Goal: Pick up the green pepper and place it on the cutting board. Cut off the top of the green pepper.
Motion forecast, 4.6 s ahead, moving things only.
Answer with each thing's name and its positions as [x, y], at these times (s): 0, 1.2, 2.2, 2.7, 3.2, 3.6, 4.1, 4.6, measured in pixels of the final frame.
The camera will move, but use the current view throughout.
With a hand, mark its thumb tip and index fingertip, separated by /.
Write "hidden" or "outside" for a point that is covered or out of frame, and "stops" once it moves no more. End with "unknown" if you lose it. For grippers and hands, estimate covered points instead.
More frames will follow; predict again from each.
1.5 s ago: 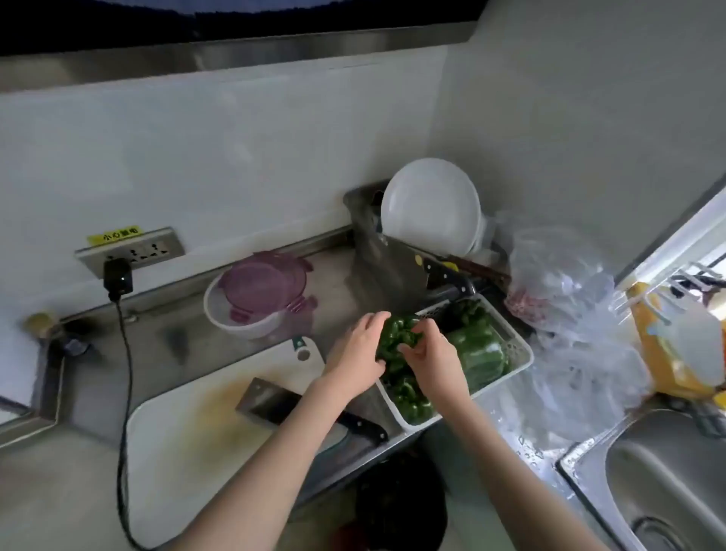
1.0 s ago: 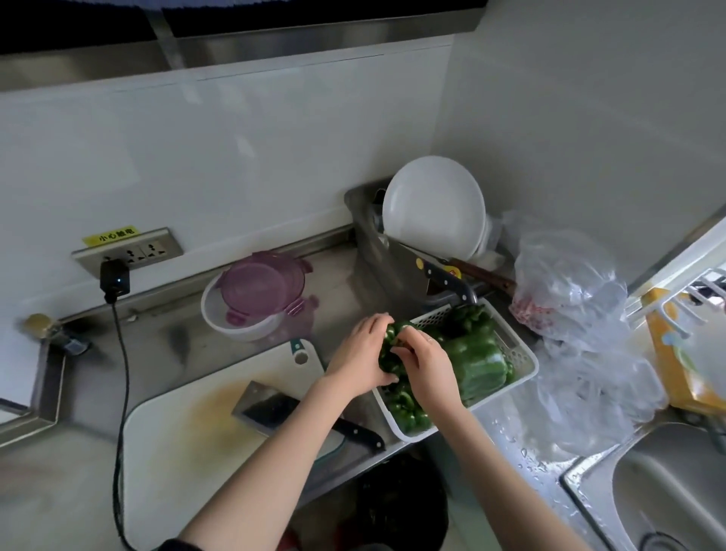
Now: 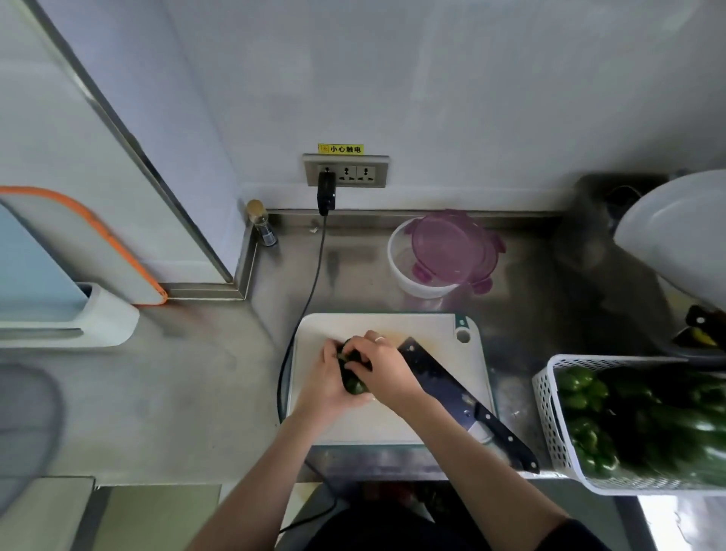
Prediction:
green bell pepper: [354, 370] [375, 364] [378, 351] stops
cleaver with black handle: [454, 395] [433, 388] [432, 351] [428, 347] [429, 347] [429, 345] [439, 346] [438, 350]
left hand: [376, 394]/[348, 355] [392, 398]/[359, 336] [389, 376]/[362, 321] [385, 381]/[358, 325] [384, 382]/[358, 328] stops
right hand: [354, 361]/[346, 350] [434, 403]/[461, 387] [440, 345]/[443, 348] [441, 341]/[438, 341] [441, 349]/[437, 345] [430, 339]/[431, 341] [430, 331]/[428, 328] [423, 339]/[431, 348]

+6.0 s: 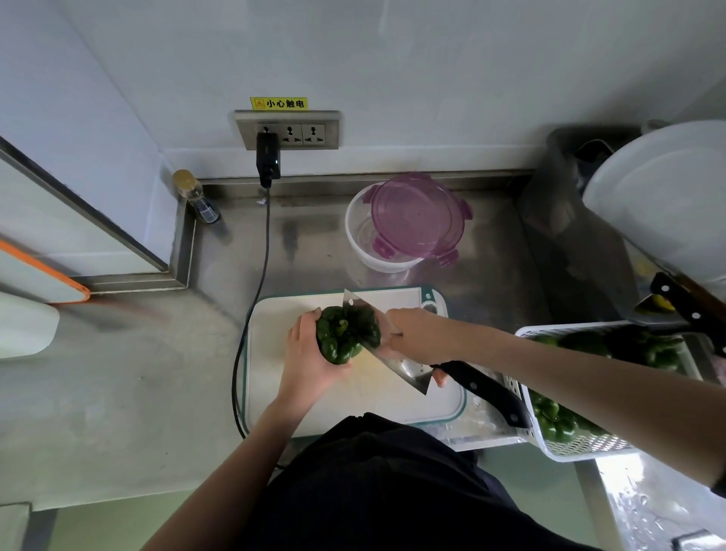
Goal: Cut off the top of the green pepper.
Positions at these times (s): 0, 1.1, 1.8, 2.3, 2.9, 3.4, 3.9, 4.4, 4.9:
green bell pepper: [338, 335] [334, 335] [329, 363] [344, 361] [346, 359] [344, 358] [339, 352] [342, 348] [348, 351]
cleaver with black handle: [403, 352] [410, 332] [418, 366] [420, 374] [415, 379] [411, 388] [402, 377] [445, 346] [432, 376]
left hand: [347, 360]/[325, 318] [352, 358]/[319, 319] [339, 411]/[314, 323] [349, 394]/[324, 342] [350, 392]/[329, 337] [355, 388]/[328, 336] [359, 381]/[322, 331] [364, 382]/[318, 337] [362, 378]/[327, 305]
right hand: [380, 336]/[389, 342] [390, 322]/[398, 323] [393, 349]/[398, 353] [400, 355]/[418, 364] [395, 361]/[396, 361] [394, 365]/[399, 365] [404, 367]/[400, 362] [421, 332]/[437, 333] [407, 353]/[416, 346]

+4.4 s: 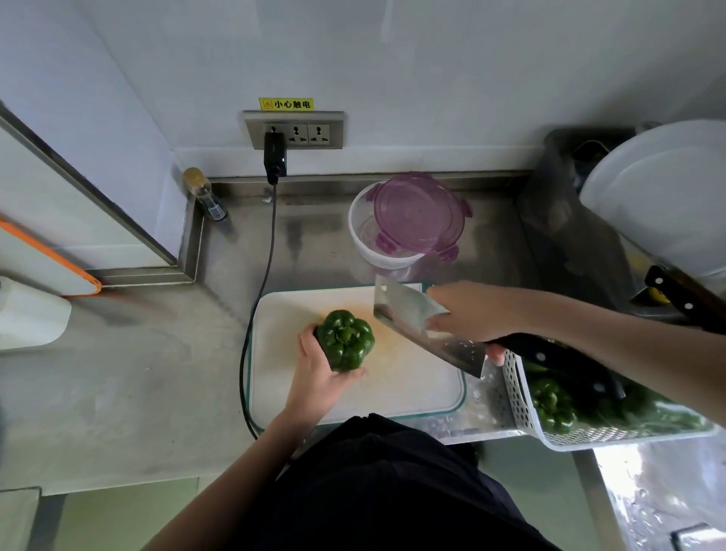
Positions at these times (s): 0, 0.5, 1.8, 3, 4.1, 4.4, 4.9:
green bell pepper: [345, 340] [350, 342] [363, 344] stops
cleaver with black handle: [445, 334] [431, 364] [417, 374] [424, 372] [433, 377] [428, 376] [422, 370]
left hand: [366, 373]/[321, 330] [363, 368]/[330, 298] [382, 378]/[341, 320] [375, 377]/[342, 324] [373, 378]/[342, 313] [372, 378]/[351, 318] [370, 373]/[353, 323]
right hand: [421, 321]/[436, 322] [407, 341]/[417, 335] [403, 348]/[406, 346] [397, 347]/[406, 343] [421, 358]/[435, 358] [411, 351]/[421, 349] [402, 341]/[403, 336]

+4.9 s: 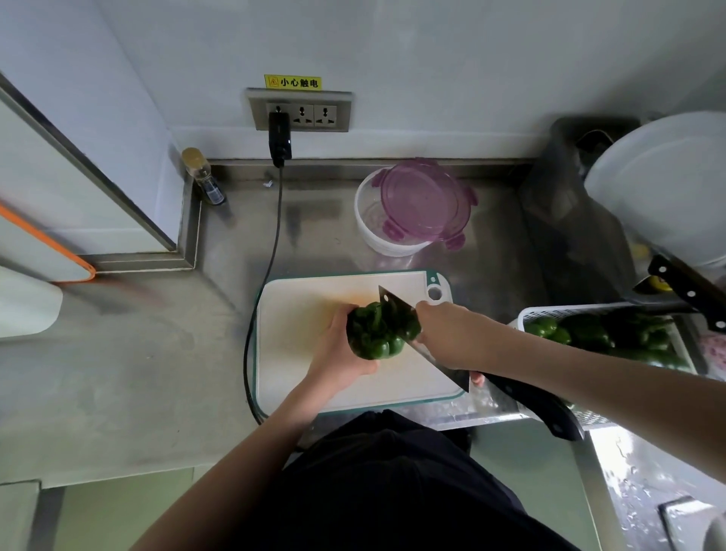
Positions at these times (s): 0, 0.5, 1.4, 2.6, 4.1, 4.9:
cleaver with black handle: [436, 357] [437, 351] [440, 332] [441, 325] [443, 331] [443, 346]
left hand: [380, 360]/[361, 311] [381, 361]/[361, 310] [379, 367]/[360, 313] [373, 366]/[362, 312] [395, 365]/[354, 313] [397, 355]/[358, 312]
right hand: [416, 329]/[416, 324] [413, 326]/[419, 327] [416, 308]/[417, 302] [418, 302]/[419, 297] [425, 303]/[426, 301] [428, 314]/[429, 319]

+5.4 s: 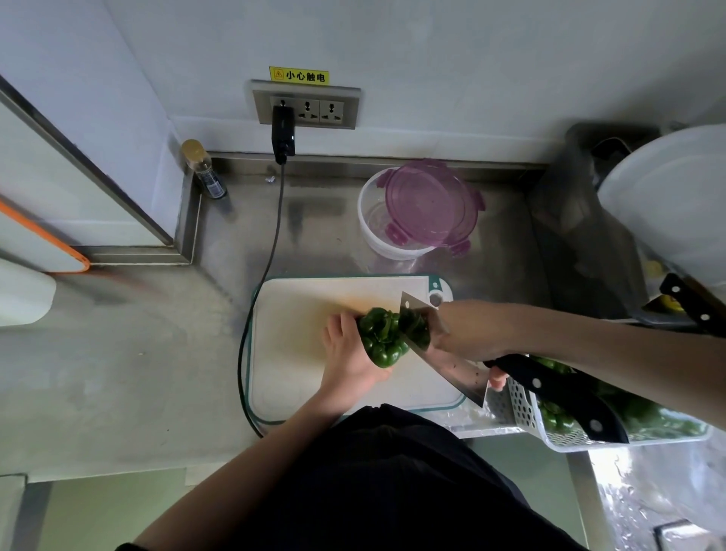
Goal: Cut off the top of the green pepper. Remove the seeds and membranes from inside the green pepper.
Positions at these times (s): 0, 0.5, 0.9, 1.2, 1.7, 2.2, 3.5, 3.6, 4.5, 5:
green bell pepper: [382, 336] [388, 333] [381, 332] [379, 333] [382, 339] [376, 337] [332, 335] [330, 341] [331, 328] [327, 322]
cleaver with black handle: [456, 364] [454, 360] [447, 362] [443, 359] [453, 366] [437, 371] [422, 323] stops
small green pepper stem: hidden hidden hidden hidden hidden hidden hidden hidden [342, 323] [353, 312]
left hand: [385, 368]/[358, 328] [393, 355]/[366, 324] [388, 364]/[362, 324] [385, 363]/[356, 327] [385, 374]/[362, 330] [381, 369]/[356, 333] [327, 363]/[327, 304] [329, 361]/[327, 304] [347, 360]/[345, 303] [327, 355]/[330, 294]
right hand: [427, 335]/[437, 341] [436, 332]/[442, 338] [427, 333]/[433, 335] [424, 336]/[429, 340] [440, 340]/[452, 355] [425, 351]/[434, 361] [348, 319]/[359, 295] [328, 342]/[332, 312] [340, 326]/[345, 339] [355, 315]/[359, 321]

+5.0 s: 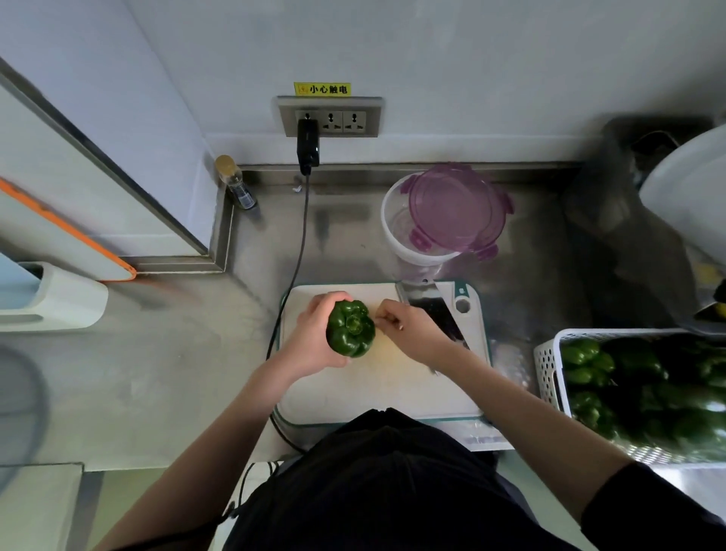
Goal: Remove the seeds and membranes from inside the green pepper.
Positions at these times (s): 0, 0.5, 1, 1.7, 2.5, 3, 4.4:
green bell pepper: [351, 328] [353, 327] [346, 327] [341, 328] [365, 356] [359, 347] [360, 336]
cleaver with black handle: [444, 327] [444, 327] [444, 327] [444, 327] [440, 340] [425, 314] [409, 322]
left hand: [351, 361]/[353, 301] [371, 362]/[362, 299] [365, 356]/[360, 302] [351, 348]/[351, 302] [375, 347]/[364, 322] [381, 384]/[327, 319] [376, 362]/[337, 318]
right hand: [378, 322]/[383, 328] [354, 331]/[374, 316] [352, 342]/[356, 315] [341, 333]/[346, 306] [441, 350]/[464, 336] [440, 315]/[442, 311] [417, 309]/[417, 301]

